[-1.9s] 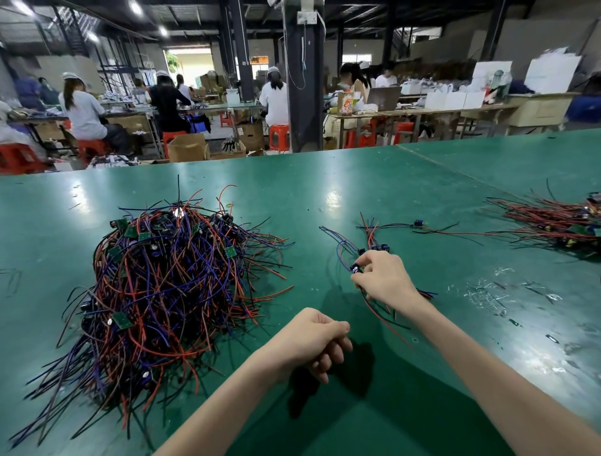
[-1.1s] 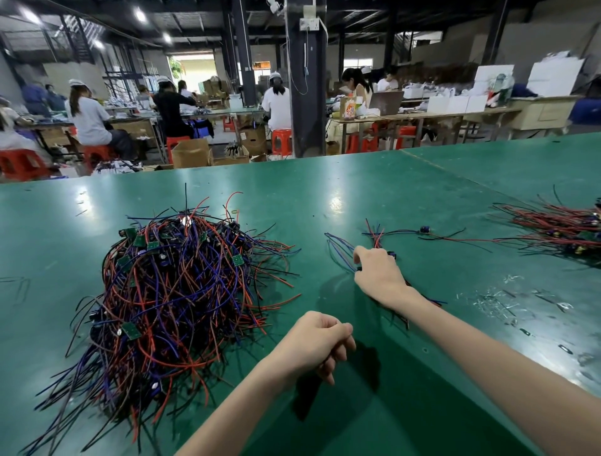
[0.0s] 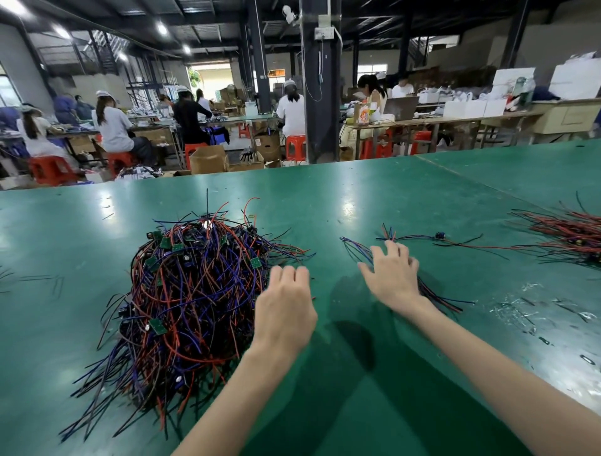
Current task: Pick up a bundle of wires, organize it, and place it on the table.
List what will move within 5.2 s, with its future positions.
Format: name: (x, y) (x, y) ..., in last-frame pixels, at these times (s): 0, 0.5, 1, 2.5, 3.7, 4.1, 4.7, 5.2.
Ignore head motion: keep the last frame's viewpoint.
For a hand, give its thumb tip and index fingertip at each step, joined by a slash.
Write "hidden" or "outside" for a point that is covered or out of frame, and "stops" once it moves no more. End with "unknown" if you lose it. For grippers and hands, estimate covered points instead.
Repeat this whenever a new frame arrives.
wire bundle with small circuit board: hidden hidden (182, 246) (331, 303) (343, 322) (341, 329) (345, 339) (342, 340)
left hand: (300, 283)/(306, 275) (176, 254)/(181, 237) (176, 242)/(168, 249) (332, 299)/(333, 302) (350, 318)/(356, 319) (354, 317)/(354, 327) (357, 326)/(360, 330) (355, 328)/(355, 333)
right hand: (360, 260)/(373, 248) (339, 281)/(342, 268) (342, 280)/(341, 272) (331, 289)/(334, 287) (359, 265)/(363, 268) (371, 259)/(377, 259) (376, 251)/(380, 257) (372, 251)/(374, 259)

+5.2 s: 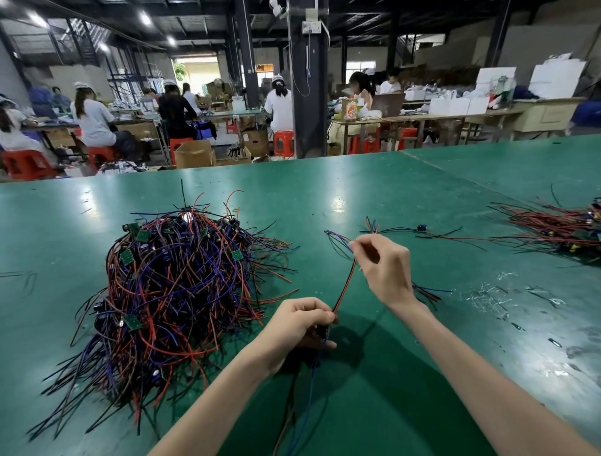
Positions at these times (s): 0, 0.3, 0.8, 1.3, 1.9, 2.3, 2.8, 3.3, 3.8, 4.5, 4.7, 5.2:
wire bundle with small circuit board: (322, 330) (328, 330) (323, 327) (283, 286) (296, 283) (293, 279) (286, 275) (264, 258) (251, 255) (248, 254) (243, 255) (250, 254)
left hand: (335, 317)/(335, 322) (341, 313)/(343, 319) (336, 312)/(339, 319) (285, 272)/(289, 273) (300, 276)/(307, 273) (297, 274)/(303, 273) (282, 261)/(291, 262) (255, 247)/(267, 247) (239, 244)/(251, 245) (233, 242)/(247, 241) (228, 242)/(242, 243) (238, 242)/(252, 243)
right hand: (353, 242)/(355, 249) (357, 256)/(362, 259) (354, 245)/(358, 252) (288, 292)/(296, 305) (294, 288)/(296, 295) (293, 295)/(297, 296) (296, 298)/(301, 301) (302, 303)/(304, 304) (299, 305)/(305, 309) (307, 304)/(302, 306) (301, 310)/(295, 309) (303, 320)/(295, 317)

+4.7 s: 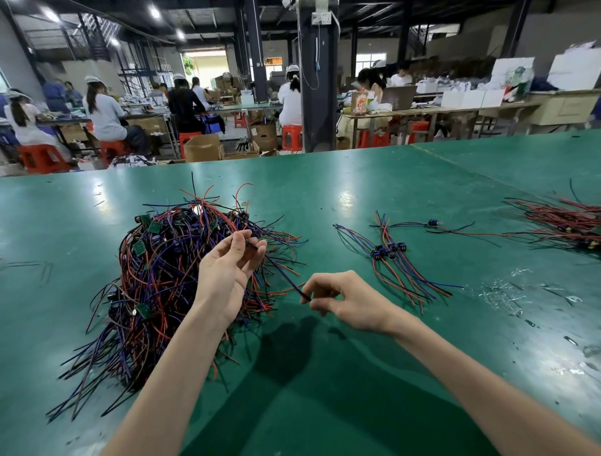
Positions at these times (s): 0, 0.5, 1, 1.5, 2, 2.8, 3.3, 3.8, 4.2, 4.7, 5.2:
wire bundle with small circuit board: (253, 246) (261, 245) (264, 246) (266, 254) (263, 256) (285, 263) (309, 238) (380, 252) stops
left hand: (238, 233)/(252, 234) (248, 234)/(261, 234) (251, 234)/(264, 234) (255, 239)/(267, 243) (253, 240)/(265, 243) (278, 248)/(291, 252) (289, 254)/(300, 255) (288, 255)/(304, 257) (285, 257)/(301, 258) (212, 253)/(208, 232) (192, 247)/(183, 237)
right hand: (310, 302)/(304, 301) (312, 312)/(304, 309) (317, 308)/(310, 305) (313, 322)/(308, 317) (316, 321)/(309, 311) (306, 283)/(303, 293) (326, 267)/(327, 268) (402, 272)/(403, 277) (408, 270)/(408, 270) (402, 251)/(397, 252) (366, 261)/(361, 263)

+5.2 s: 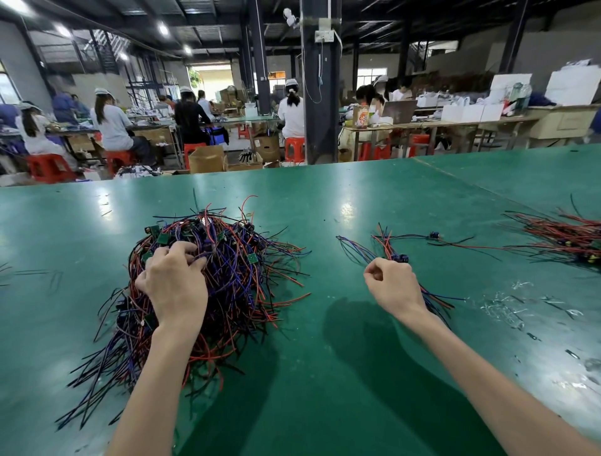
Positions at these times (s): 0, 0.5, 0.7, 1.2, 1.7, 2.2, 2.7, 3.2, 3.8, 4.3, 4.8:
wire bundle with small circuit board: (200, 256) (267, 228) (328, 276) (324, 291) (327, 290) (338, 298) (331, 308) (331, 322) (334, 335) stops
left hand: (200, 258)/(191, 248) (260, 239)/(259, 232) (323, 283)/(322, 281) (319, 288)/(312, 295) (324, 299)/(326, 295) (334, 313)/(342, 303) (324, 298)/(338, 301) (338, 311)/(337, 318) (342, 322)/(341, 330) (350, 324)/(345, 329) (349, 325)/(344, 329)
right hand: (369, 273)/(364, 275) (334, 265)/(328, 274) (327, 271)/(319, 281) (323, 292)/(317, 279) (324, 284)/(326, 284) (332, 274)/(336, 280) (327, 276)/(337, 283) (341, 269)/(344, 273) (361, 252)/(367, 255) (367, 263)/(374, 268) (359, 256)/(368, 265)

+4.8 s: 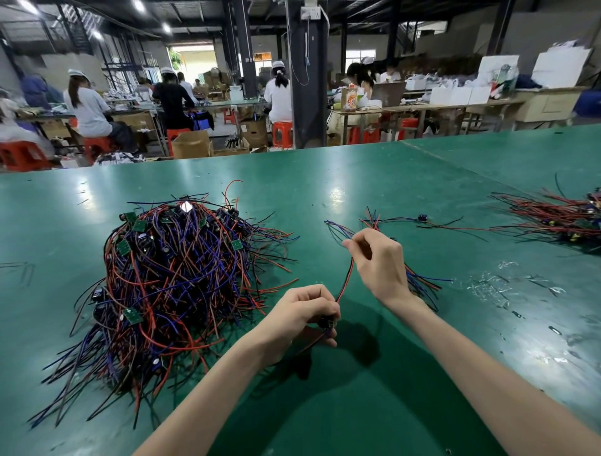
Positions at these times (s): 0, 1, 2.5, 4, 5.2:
wire bundle with small circuit board: (327, 322) (326, 320) (330, 256) (370, 231) (358, 235)
left hand: (337, 310)/(332, 314) (334, 307)/(332, 314) (319, 287)/(324, 294) (332, 311)/(340, 317) (337, 326)/(346, 330)
right hand: (347, 240)/(356, 249) (342, 242)/(354, 252) (312, 267)/(312, 266) (351, 241)/(352, 234) (345, 250)/(342, 240)

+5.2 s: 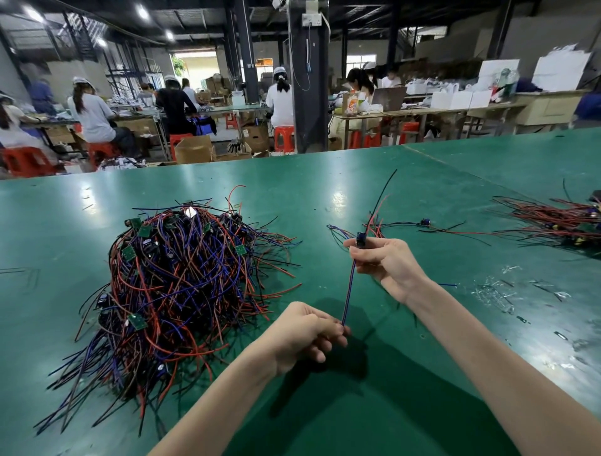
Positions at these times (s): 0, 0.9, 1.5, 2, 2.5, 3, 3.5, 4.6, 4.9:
wire bundle with small circuit board: (362, 241) (372, 230) (375, 250) stops
wire bundle with small circuit board: hidden hidden hidden hidden hidden hidden (189, 192) (325, 256) (324, 262)
left hand: (341, 332)/(350, 336) (348, 322)/(353, 317) (338, 315)/(348, 310) (334, 310)/(344, 306) (203, 206)/(206, 194) (188, 215)/(184, 220) (165, 148)/(161, 153) (322, 299)/(316, 306) (318, 273)/(321, 286)
right hand: (348, 255)/(345, 246) (362, 235)/(360, 236) (377, 248)/(382, 243) (396, 263)/(379, 258) (363, 271)/(350, 259) (343, 289)/(334, 287) (338, 287)/(333, 289) (326, 258)/(319, 259) (320, 266)/(329, 266)

